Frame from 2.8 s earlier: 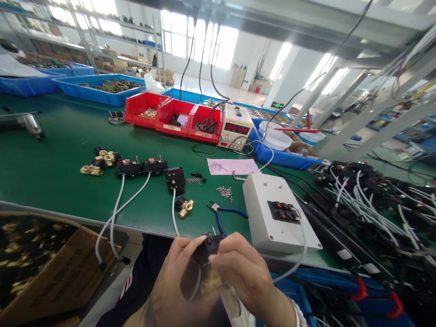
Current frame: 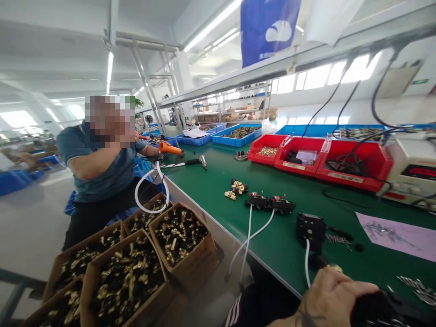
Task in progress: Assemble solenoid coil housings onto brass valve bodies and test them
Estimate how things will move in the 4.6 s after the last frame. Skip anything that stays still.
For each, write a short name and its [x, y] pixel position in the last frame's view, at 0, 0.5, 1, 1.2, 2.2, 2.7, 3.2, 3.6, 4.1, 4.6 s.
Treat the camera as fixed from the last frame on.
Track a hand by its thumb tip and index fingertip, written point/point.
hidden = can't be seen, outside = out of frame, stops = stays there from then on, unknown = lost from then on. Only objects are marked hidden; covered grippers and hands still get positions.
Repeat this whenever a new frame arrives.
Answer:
black actuator housing with brass valve attached: hidden [383, 310] outside outside outside [403, 326] [396, 321] [393, 321] [395, 326] outside

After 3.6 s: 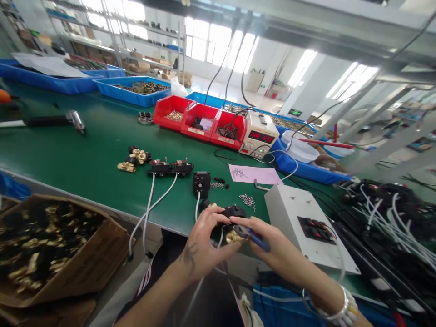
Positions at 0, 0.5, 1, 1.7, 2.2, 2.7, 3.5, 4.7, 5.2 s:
blue-handled cutting pliers: [252, 236] [255, 231] [288, 219] [263, 229] [279, 212] [265, 216] [324, 214] [256, 234] [250, 236]
left hand: [236, 241]/[231, 224] [235, 239]/[230, 228] [233, 239]/[228, 228] [235, 243]/[231, 220] [234, 239]/[233, 214] [235, 238]/[237, 220] [232, 242]/[225, 227] [230, 242]/[221, 232] unknown
right hand: [249, 240]/[227, 220] [275, 228]/[269, 226] [277, 221]/[272, 219] [269, 230]/[262, 228] [265, 224]/[265, 212] [258, 226]/[254, 222] [285, 216]/[284, 211] [264, 239]/[253, 232] unknown

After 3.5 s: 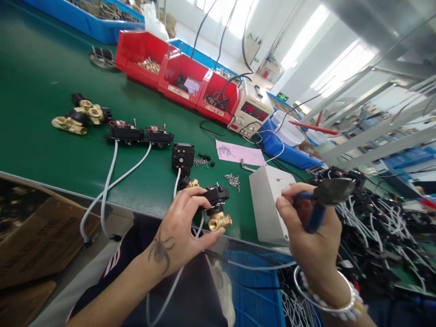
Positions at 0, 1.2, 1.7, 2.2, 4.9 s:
black actuator housing with brass valve attached: [216, 206] [222, 206] hidden hidden [322, 304]
blue-handled cutting pliers: [322, 198] [241, 215] [236, 218] [231, 222] [335, 251]
right hand: [277, 198]/[279, 193] [249, 219]/[239, 213] unknown

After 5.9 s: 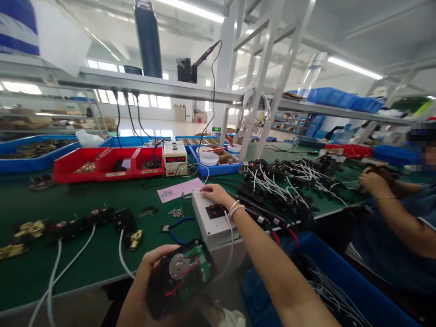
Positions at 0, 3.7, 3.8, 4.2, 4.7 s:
black actuator housing with brass valve attached: [183, 272] hidden [108, 268] [116, 268] [122, 263]
right hand: [198, 192]/[200, 192] [199, 181]/[203, 197] [198, 182]/[203, 197] [195, 184]/[202, 195] [194, 184]/[202, 194]

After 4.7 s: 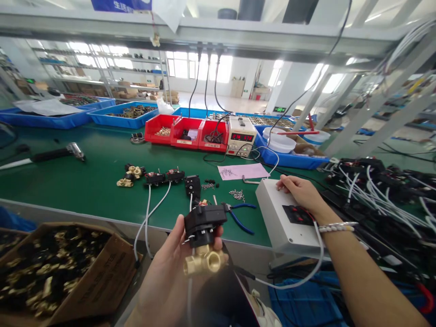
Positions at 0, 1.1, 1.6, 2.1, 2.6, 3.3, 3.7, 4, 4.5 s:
black actuator housing with brass valve attached: [205, 234] [146, 220] [171, 203] [166, 197] stops
black coil housing with grey cable: [193, 186] [193, 186] [193, 186] [193, 186] [193, 186] [193, 186] [195, 184] [205, 207] [217, 221]
brass valve body with black cap: [201, 207] [201, 207] [201, 207] [201, 207] [205, 209] [244, 268] [255, 293] [247, 267] [234, 267]
grey test lead with connector: [307, 278] [307, 278] [307, 272] [303, 276] [302, 268] stops
left hand: [187, 222]/[214, 221] [125, 209]/[135, 206] [168, 191]/[161, 193] [152, 181]/[151, 182] [209, 211]/[209, 205] [196, 188]/[187, 174] [201, 192]/[188, 177] [209, 198]/[209, 199] [213, 207]/[222, 200]
right hand: [278, 174]/[276, 187] [332, 167]/[322, 173] [276, 264]/[268, 276] [232, 267]/[227, 282] [220, 236]/[218, 234] [239, 290]/[233, 246] [236, 307]/[240, 261] [246, 299]/[234, 242] [243, 277]/[227, 239]

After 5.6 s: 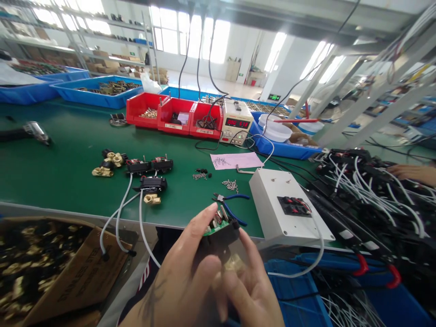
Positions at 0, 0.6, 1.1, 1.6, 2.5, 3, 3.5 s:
black coil housing with grey cable: [219, 234] [220, 224] [231, 238] [220, 231] [182, 193] [194, 197] [208, 203]
brass valve body with black cap: [230, 263] [225, 260] [240, 285] [231, 267] [196, 206] [206, 217] [219, 233]
left hand: [217, 257]/[215, 209] [218, 257]/[207, 215] [228, 282]/[220, 229] [224, 271]/[212, 225] [196, 217]/[177, 189] unknown
right hand: [228, 262]/[230, 229] [225, 252]/[232, 217] [277, 231]/[244, 207] [253, 211]/[226, 210] [197, 151]/[195, 156] unknown

